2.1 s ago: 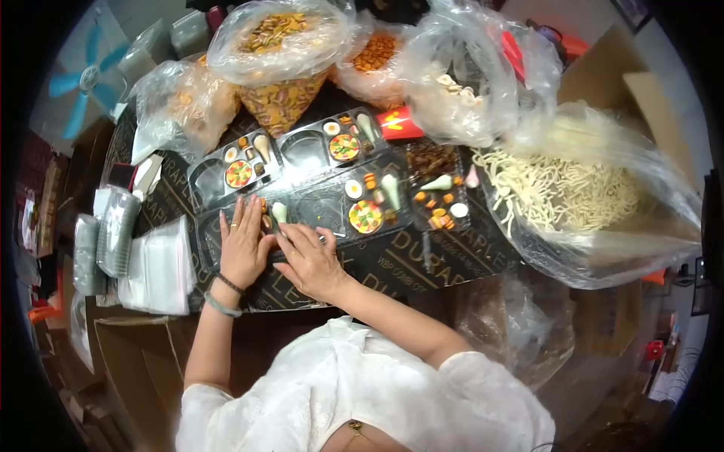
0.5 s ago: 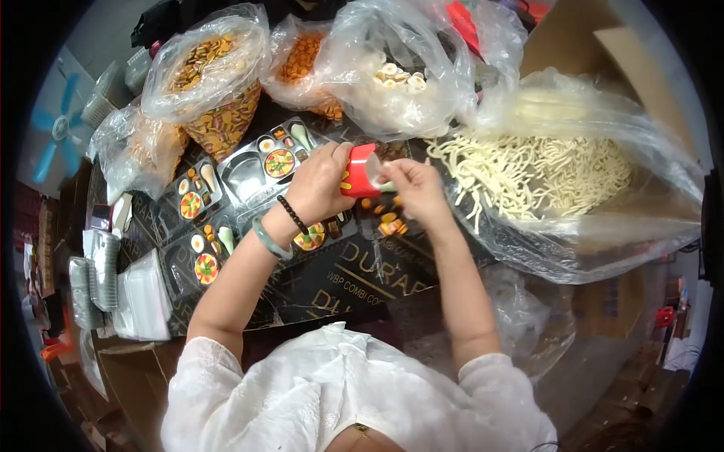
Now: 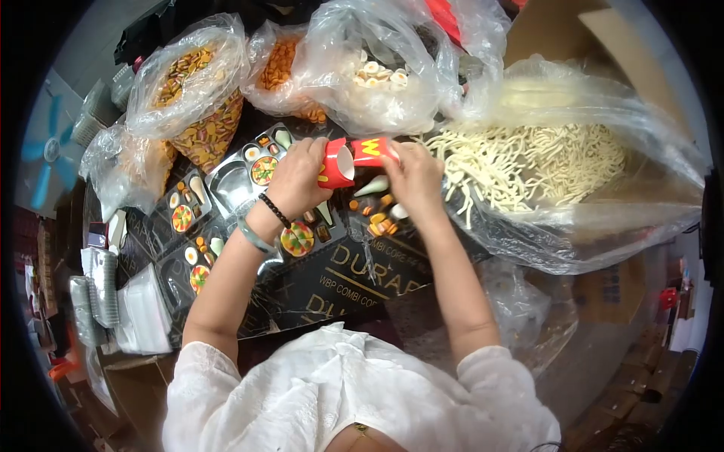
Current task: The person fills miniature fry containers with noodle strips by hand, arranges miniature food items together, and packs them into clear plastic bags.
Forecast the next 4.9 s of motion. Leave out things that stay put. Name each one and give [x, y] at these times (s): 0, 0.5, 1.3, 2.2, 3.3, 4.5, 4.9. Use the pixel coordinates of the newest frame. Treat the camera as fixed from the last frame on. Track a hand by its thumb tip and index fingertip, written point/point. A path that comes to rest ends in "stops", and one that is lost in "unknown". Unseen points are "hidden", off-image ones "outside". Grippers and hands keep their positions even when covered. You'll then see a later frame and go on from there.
red fry container: [334, 165] [340, 172] [435, 193] [474, 183] [467, 189] [436, 214] [380, 234]
red fry container: hidden [354, 163] [420, 154] stops
red fry container: [372, 151] [397, 150] stops
bunch of noodle strips: hidden hidden [485, 162] [493, 163] hidden [452, 193] [403, 205]
left hand: [327, 184]/[328, 145] [331, 188]/[338, 149] [426, 188]/[425, 172] [468, 172]/[467, 165] [468, 174]/[462, 170] [444, 193]/[443, 185] [388, 208]/[387, 203]
right hand: [385, 158]/[393, 151] [359, 168]/[364, 172] [492, 171]/[497, 162] [490, 173]/[492, 166] [474, 191]/[470, 183] [460, 201]/[466, 185] [395, 229]/[396, 220]

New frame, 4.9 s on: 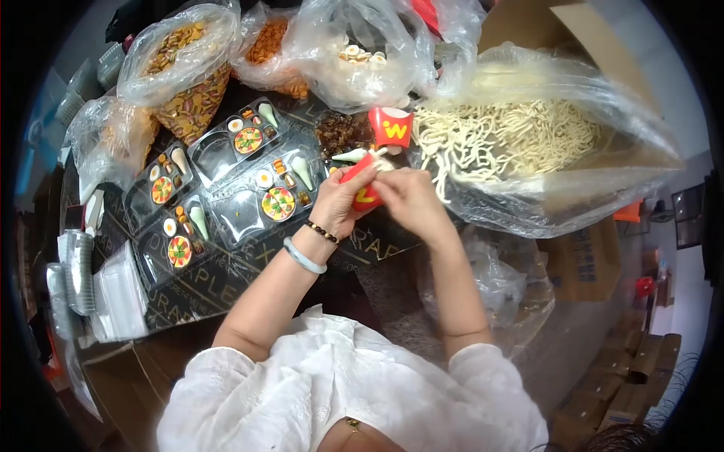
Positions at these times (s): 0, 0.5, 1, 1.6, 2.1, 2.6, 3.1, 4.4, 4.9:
red fry container: [363, 188] [311, 209] [247, 236] [197, 203] [197, 153] [232, 161] [223, 161] stops
red fry container: [393, 128] [393, 128] [393, 128] [393, 128] [393, 128] [393, 128] [400, 131] [433, 157] [442, 158]
bunch of noodle strips: [384, 165] [321, 197] [257, 222] [201, 184] [209, 168] [215, 156] [221, 146] stops
bunch of noodle strips: hidden hidden hidden hidden hidden hidden hidden [470, 135] [463, 152]
left hand: [370, 167]/[368, 165] [305, 183]/[317, 180] [246, 219]/[245, 213] [198, 185]/[195, 188] [198, 157]/[190, 149] [244, 168]/[215, 139] [281, 158]/[269, 122] [433, 148]/[429, 142] [446, 150]/[444, 143]
right hand: [377, 185]/[377, 177] [328, 192]/[324, 187] [256, 237]/[255, 202] [208, 192]/[208, 187] [195, 142]/[196, 141] [221, 141]/[220, 137] [392, 135]/[403, 131] [472, 132]/[471, 135] [455, 156]/[449, 149]

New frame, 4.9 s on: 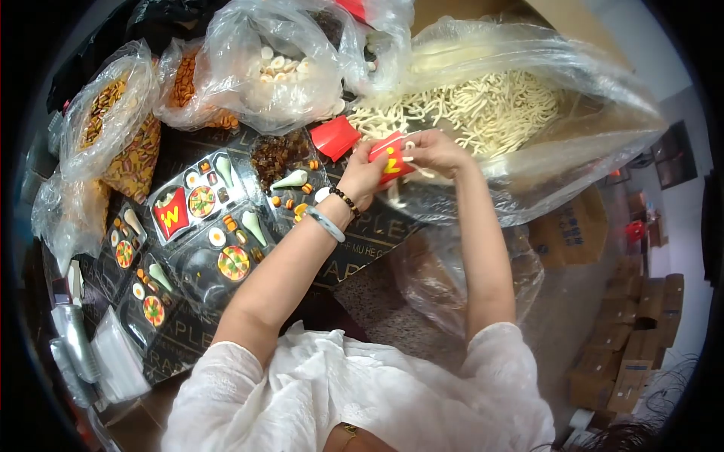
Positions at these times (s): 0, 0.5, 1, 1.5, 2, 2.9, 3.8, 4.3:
red fry container: [389, 158] [395, 166] [386, 170] [362, 165] [325, 188] [211, 263] [182, 328] [196, 272]
bunch of noodle strips: [408, 149] [412, 153] [404, 167] [384, 158] [341, 172] [216, 252] [182, 313] [187, 253]
left hand: [388, 152]/[387, 143] [396, 152]/[395, 151] [392, 148]/[392, 146] [366, 140]/[363, 135] [331, 173]/[321, 168] [203, 246]/[207, 235] [173, 325]/[174, 318] [130, 265]/[117, 260]
right hand: [400, 156]/[394, 149] [418, 139]/[419, 125] [404, 162]/[394, 157] [396, 166]/[393, 144] [348, 185]/[344, 174] [208, 256]/[193, 232] [189, 335]/[185, 331] [196, 264]/[198, 261]

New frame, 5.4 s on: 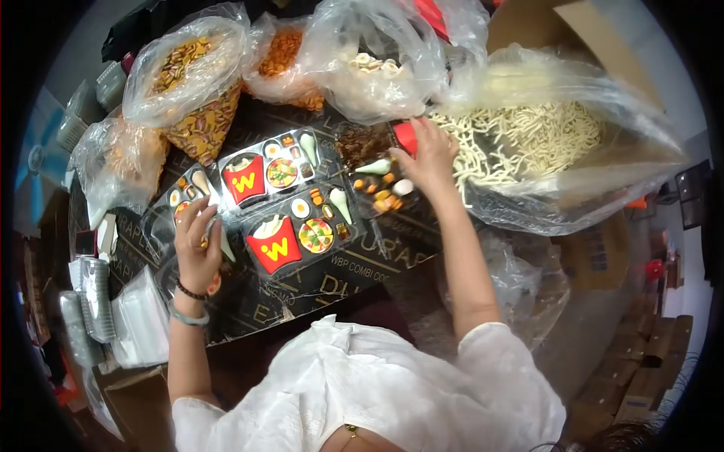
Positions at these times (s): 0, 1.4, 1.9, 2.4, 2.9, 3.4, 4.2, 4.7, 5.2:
red fry container: [406, 137] [425, 147] [453, 148] [457, 149] [456, 157] [454, 154] [453, 169] [361, 171] [151, 233]
bunch of noodle strips: hidden [463, 135] [490, 126] [479, 133] [480, 152] [479, 151] [472, 169] [282, 186] [141, 216]
left hand: [217, 222]/[215, 207] [428, 143]/[417, 132] [455, 146]/[447, 134] [463, 135]/[455, 131] [466, 141]/[465, 143] [469, 139]/[459, 136] [467, 153]/[465, 149] [361, 159]/[349, 162] [147, 236]/[143, 232]
right hand: [399, 148]/[412, 121] [465, 137]/[471, 138] [492, 122]/[495, 120] [480, 143]/[477, 136] [477, 135]/[470, 125] [482, 136]/[475, 132] [474, 150]/[477, 136] [379, 160]/[372, 157] [144, 231]/[147, 229]

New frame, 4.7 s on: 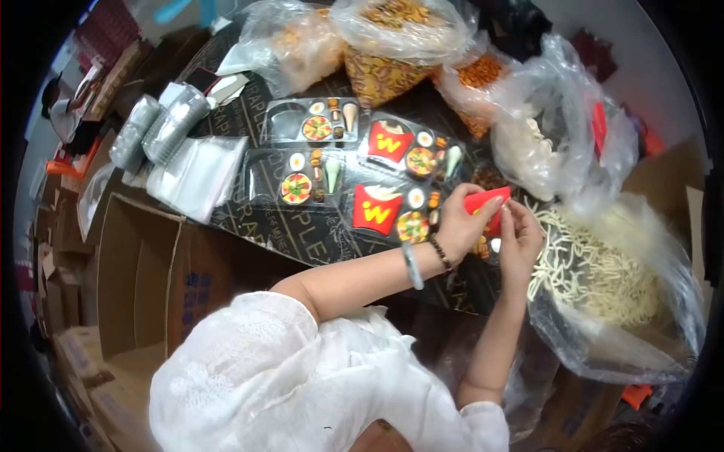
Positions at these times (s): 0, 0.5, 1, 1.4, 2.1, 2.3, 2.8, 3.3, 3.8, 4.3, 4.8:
red fry container: [488, 208] [278, 117] [290, 127] [282, 120] stops
long stack of red fry containers: [598, 127] [598, 127] [598, 127] [598, 127] [598, 127] [598, 127] [598, 127] [595, 120] [596, 130] [593, 122] [595, 112]
bunch of noodle strips: [424, 171] [281, 97] [289, 112] stops
left hand: [496, 200]/[484, 194] [271, 116]/[270, 110] [281, 128]/[279, 110] [313, 142]/[316, 120] [312, 226]/[318, 181] [311, 225]/[320, 182] [347, 200]/[365, 170] [362, 197]/[384, 173] [374, 217]/[392, 197] [358, 206]/[374, 186] [361, 208]/[379, 189]
right hand: [508, 210]/[503, 204] [278, 110]/[280, 110] [296, 107]/[297, 98] [336, 154]/[343, 129] [406, 195]/[414, 173] [505, 194]/[510, 182] [598, 161]/[593, 164] [605, 144]/[607, 146] [597, 158]/[592, 162] [602, 139]/[604, 138] [603, 135]/[606, 131]

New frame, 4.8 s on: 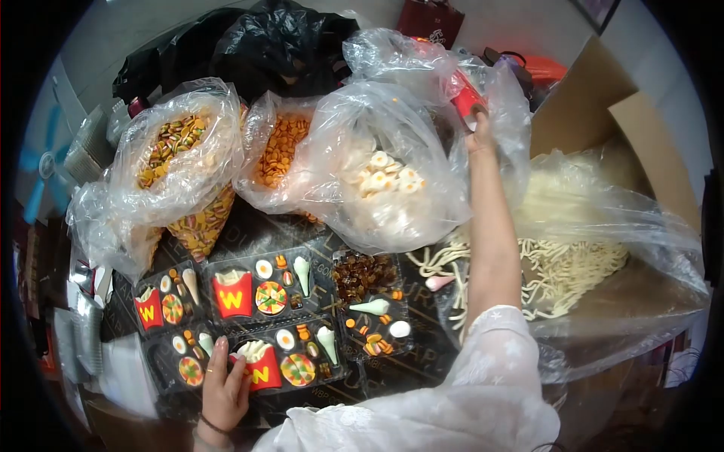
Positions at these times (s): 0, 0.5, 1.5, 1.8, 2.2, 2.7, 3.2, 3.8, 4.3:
red fry container: hidden hidden [442, 116] [444, 121] [456, 139] [405, 339] [417, 349] [457, 328] [468, 316]
long stack of red fry containers: [455, 86] [472, 60] [415, 85] [412, 86] [413, 94] stops
bunch of noodle strips: hidden hidden hidden hidden hidden hidden [571, 239] [514, 281] [551, 284]
left hand: [241, 379]/[242, 360] [259, 393]/[255, 376] [265, 410]/[264, 395] [276, 419]/[279, 407] [333, 414]/[341, 403] [403, 333]/[403, 318] [413, 342]/[413, 332] [455, 326]/[451, 305] [466, 315]/[463, 295]
right hand: [475, 109]/[476, 101] [526, 109]/[526, 91] [456, 121]/[462, 128] [448, 133]/[449, 149] [477, 158]/[476, 174] [511, 282]/[511, 280] [558, 234]/[579, 211] [511, 288]/[522, 278] [551, 280]/[551, 276]

